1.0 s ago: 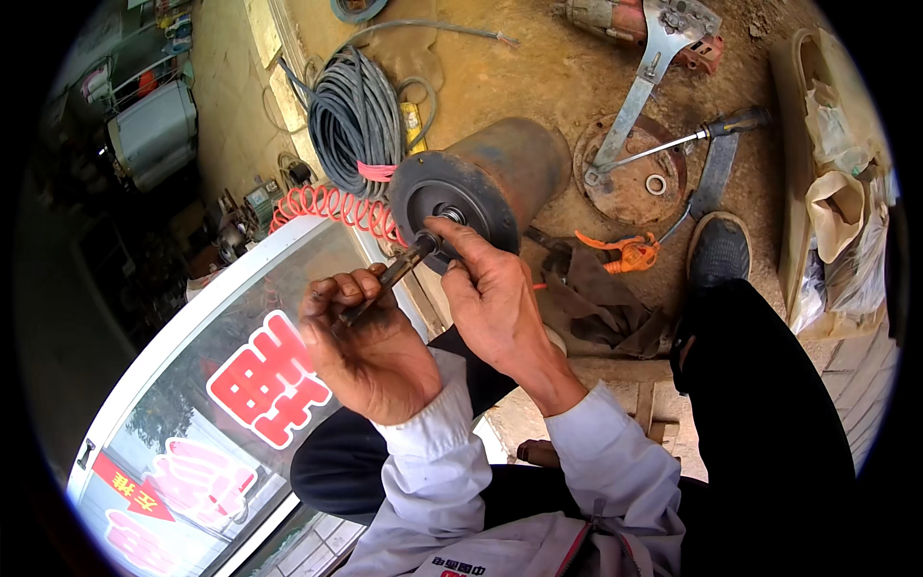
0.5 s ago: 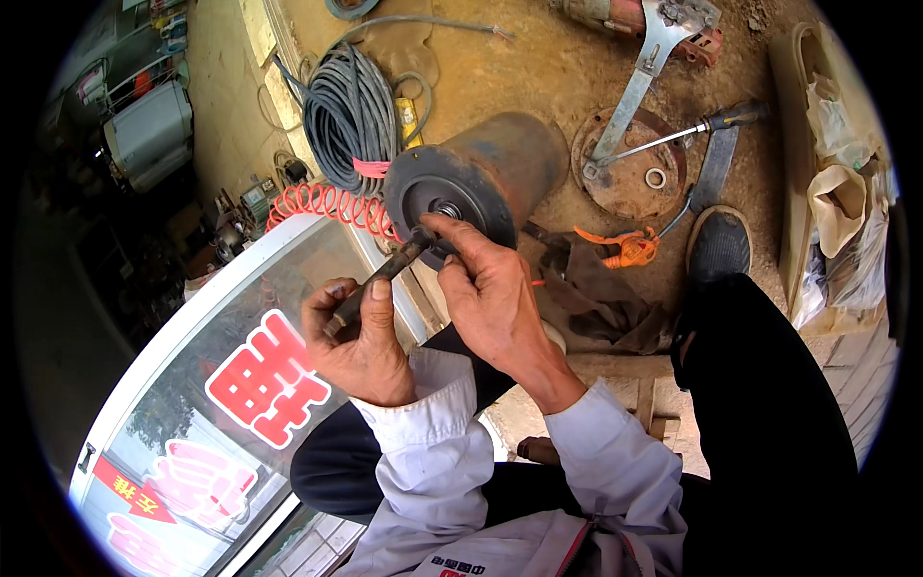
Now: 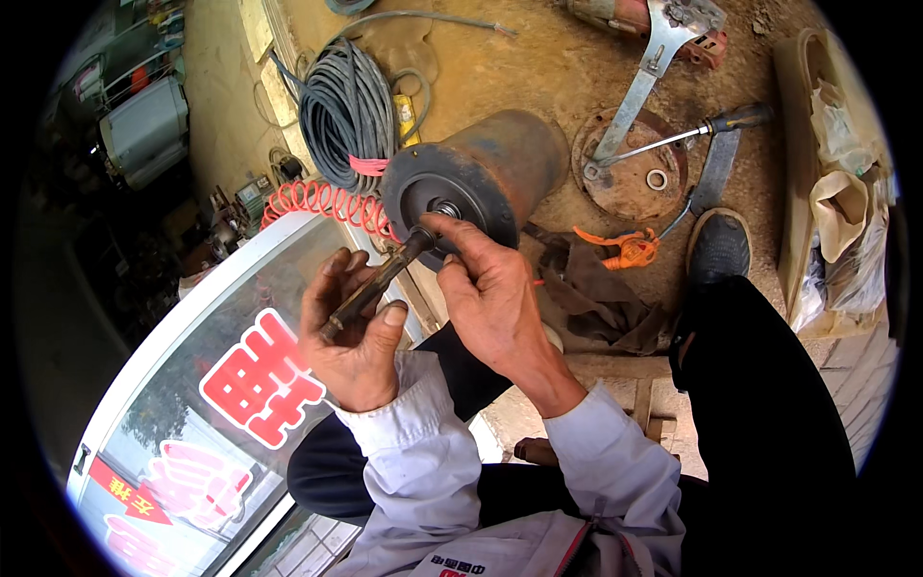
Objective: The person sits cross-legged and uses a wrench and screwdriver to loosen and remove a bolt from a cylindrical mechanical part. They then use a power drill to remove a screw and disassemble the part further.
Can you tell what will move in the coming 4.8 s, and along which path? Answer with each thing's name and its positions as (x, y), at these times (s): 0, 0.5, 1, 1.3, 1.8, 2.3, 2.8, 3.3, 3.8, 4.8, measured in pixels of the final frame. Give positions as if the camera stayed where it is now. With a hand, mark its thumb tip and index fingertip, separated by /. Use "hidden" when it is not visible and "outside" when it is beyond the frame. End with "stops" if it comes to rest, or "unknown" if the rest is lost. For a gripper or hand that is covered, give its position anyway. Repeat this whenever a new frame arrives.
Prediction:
left hand: (389, 288)/(357, 272) (393, 288)/(363, 272) (389, 290)/(364, 273) (383, 287)/(363, 275) (383, 284)/(360, 272) (425, 268)/(383, 232) (440, 252)/(403, 224) (429, 256)/(406, 228) (444, 224)/(441, 203) (450, 207)/(452, 198)
right hand: (451, 264)/(433, 222) (452, 263)/(431, 221) (451, 262)/(433, 219) (451, 261)/(433, 221) (451, 262)/(434, 222) (474, 240)/(452, 209) (509, 205)/(489, 179) (474, 227)/(473, 214) (462, 209)/(469, 201) (478, 188)/(492, 186)

